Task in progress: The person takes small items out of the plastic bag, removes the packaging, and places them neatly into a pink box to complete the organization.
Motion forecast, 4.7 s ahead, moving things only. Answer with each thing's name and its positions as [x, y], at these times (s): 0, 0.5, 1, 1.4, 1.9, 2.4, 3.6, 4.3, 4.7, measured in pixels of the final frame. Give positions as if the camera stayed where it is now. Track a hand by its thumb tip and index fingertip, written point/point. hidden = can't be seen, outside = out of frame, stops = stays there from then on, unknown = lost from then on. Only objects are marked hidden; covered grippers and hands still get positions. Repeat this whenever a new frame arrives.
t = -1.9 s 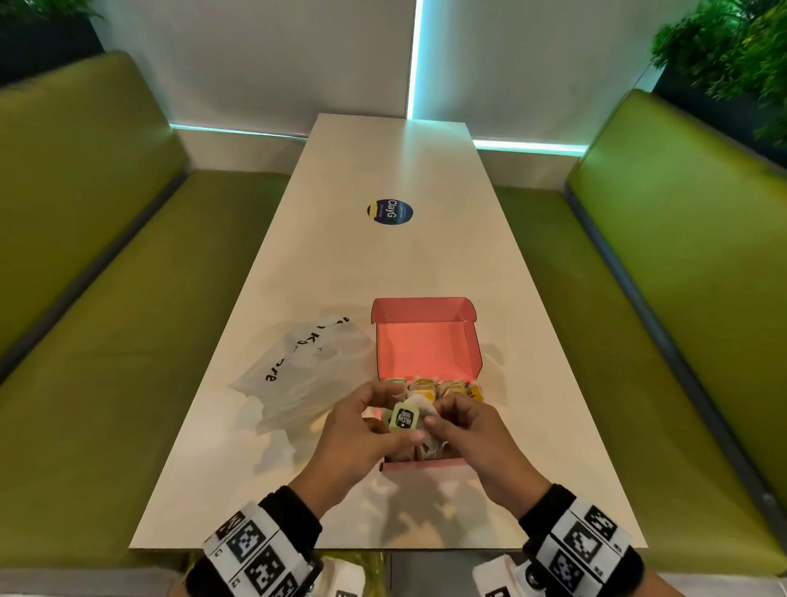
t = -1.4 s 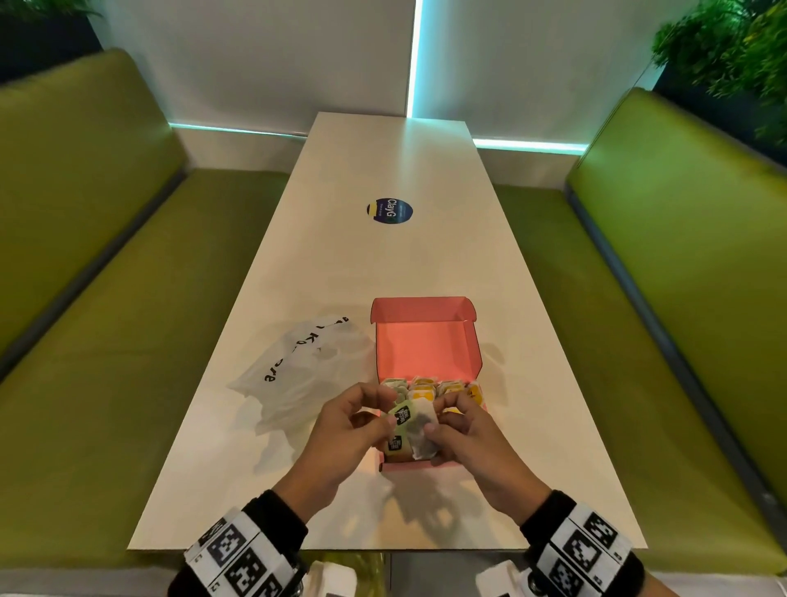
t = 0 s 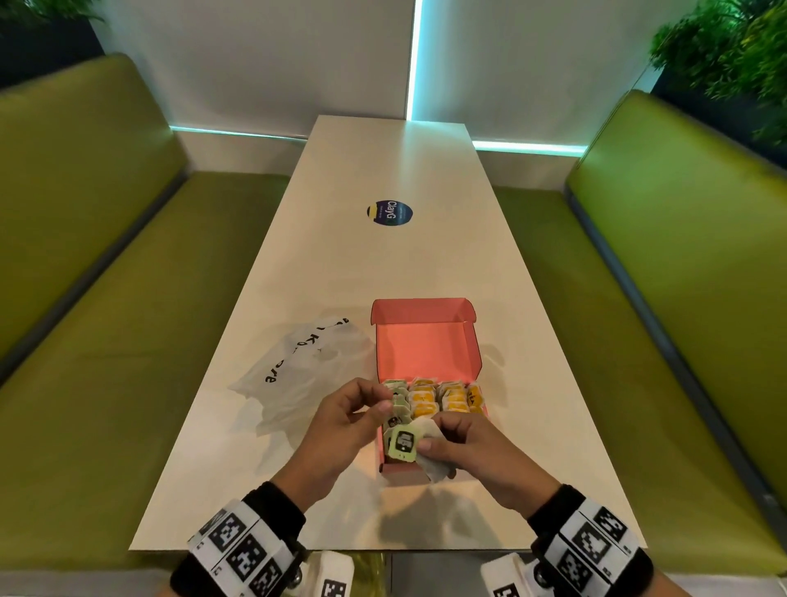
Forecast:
tea bag with green tag: [427, 444] [428, 440] [433, 425] [427, 423] [424, 427] [421, 435] [420, 419] [403, 434] [383, 413]
left hand: [386, 404]/[388, 402] [378, 408]/[384, 404] [390, 410]/[389, 434] [413, 440]/[400, 437] [403, 423]/[404, 433] [403, 416]/[404, 423] [407, 451]/[403, 451] [385, 412]/[390, 414] [355, 391]/[361, 389]
right hand: [412, 446]/[414, 445] [419, 437]/[423, 444] [427, 424]/[427, 425] [412, 423]/[415, 410] [410, 434]/[414, 415] [408, 437]/[422, 430] [415, 413]/[421, 408] [395, 439]/[418, 435] [421, 424]/[419, 432]

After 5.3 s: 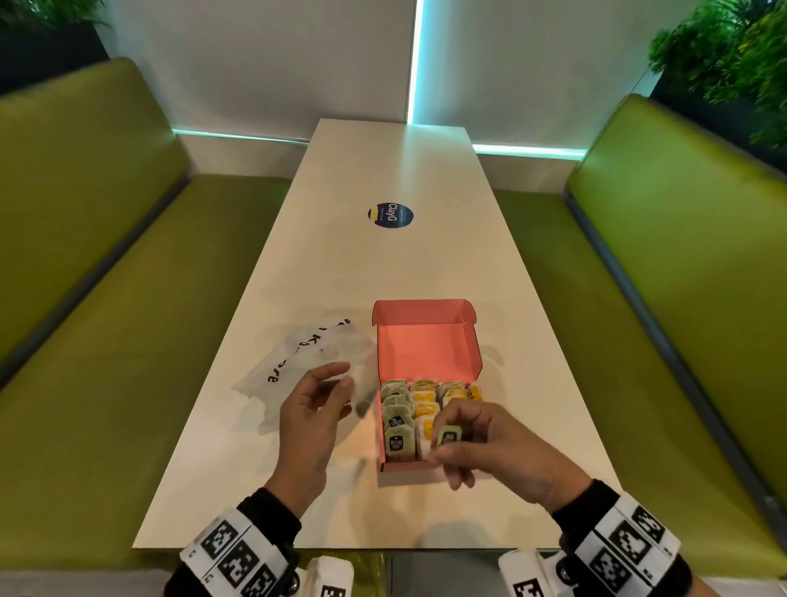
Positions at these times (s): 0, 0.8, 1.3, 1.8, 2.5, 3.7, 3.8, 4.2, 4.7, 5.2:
tea bag with green tag: [358, 386] [383, 381] [410, 443] [409, 452] [405, 443] [417, 418] [417, 418] [415, 419] [410, 427] [410, 425]
left hand: [346, 378]/[347, 366] [368, 374]/[373, 357] [412, 440]/[416, 404] [411, 440]/[413, 411] [396, 422]/[406, 401] [411, 418]/[413, 422] [410, 419]/[412, 423] [410, 425]/[413, 432] [411, 434]/[398, 450] [410, 431]/[393, 387]
right hand: [429, 449]/[435, 438] [423, 447]/[425, 442] [429, 410]/[433, 406] [428, 408]/[424, 402] [408, 425]/[409, 415] [409, 412]/[417, 414] [409, 415]/[415, 415] [414, 414]/[416, 424] [410, 418]/[418, 433] [411, 417]/[425, 431]

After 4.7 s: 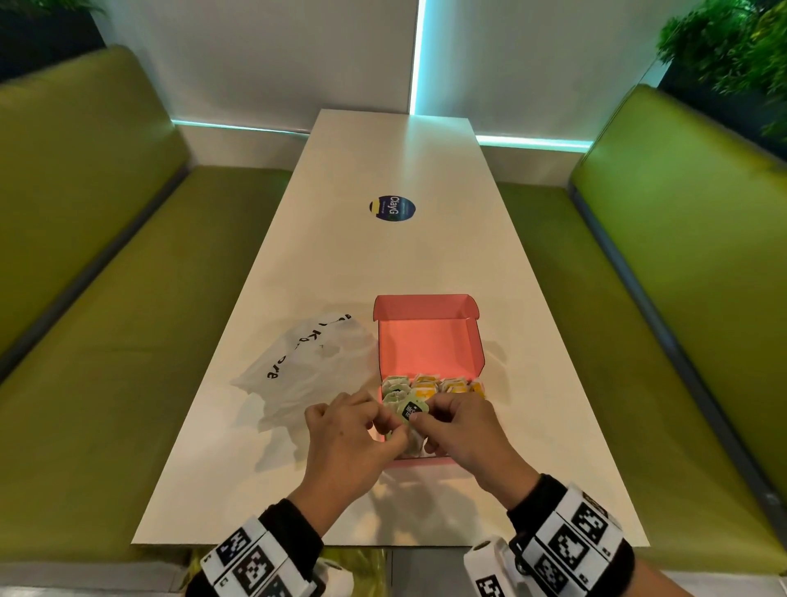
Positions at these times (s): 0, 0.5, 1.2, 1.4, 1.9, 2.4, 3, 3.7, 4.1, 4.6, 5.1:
tea bag with green tag: [412, 425] [410, 424] [413, 434] [408, 438] [404, 441] [405, 449] [404, 449] [406, 453] [404, 450] [403, 454] [402, 458]
left hand: [412, 432]/[400, 449] [411, 429]/[394, 384] [393, 455]/[385, 443] [391, 454]/[385, 447] [389, 432]/[393, 419] [395, 420]/[392, 413] [391, 421]/[396, 399] [394, 426]/[406, 419] [386, 409]/[403, 417] [400, 421]/[398, 381] [391, 418]/[397, 398]
right hand: [411, 416]/[419, 431] [412, 415]/[426, 429] [418, 431]/[415, 426] [409, 440]/[404, 433] [406, 442]/[401, 434] [409, 449]/[402, 444] [411, 439]/[398, 437] [414, 451]/[401, 438] [412, 454]/[403, 406] [410, 458]/[402, 437] [408, 462]/[394, 442]

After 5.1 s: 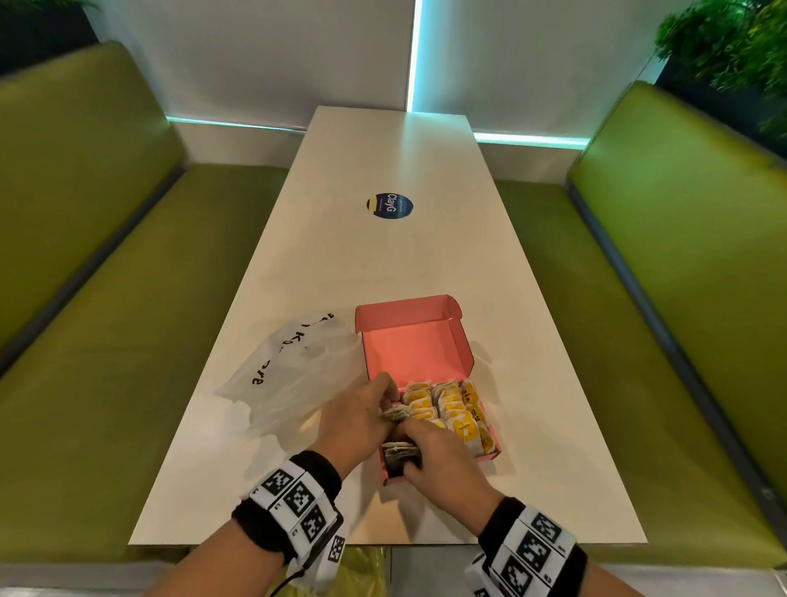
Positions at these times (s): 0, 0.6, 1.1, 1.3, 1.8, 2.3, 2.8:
tea bag with green tag: [401, 458] [397, 459] [393, 462] [392, 457] [392, 428] stops
pink cardboard box: [421, 375] [415, 379] [417, 379] [421, 380] [420, 381] [428, 367] [409, 318]
left hand: [390, 416]/[395, 397] [395, 417]/[397, 388] [385, 419]/[395, 409] [384, 413]/[396, 397] [399, 482]/[391, 465] [387, 455]/[393, 455] [378, 376]/[387, 375]
right hand: [407, 461]/[392, 441] [407, 459]/[392, 439] [406, 446]/[398, 427] [404, 446]/[399, 420] [477, 474]/[480, 460] [458, 461]/[457, 467] [448, 382]/[442, 380]

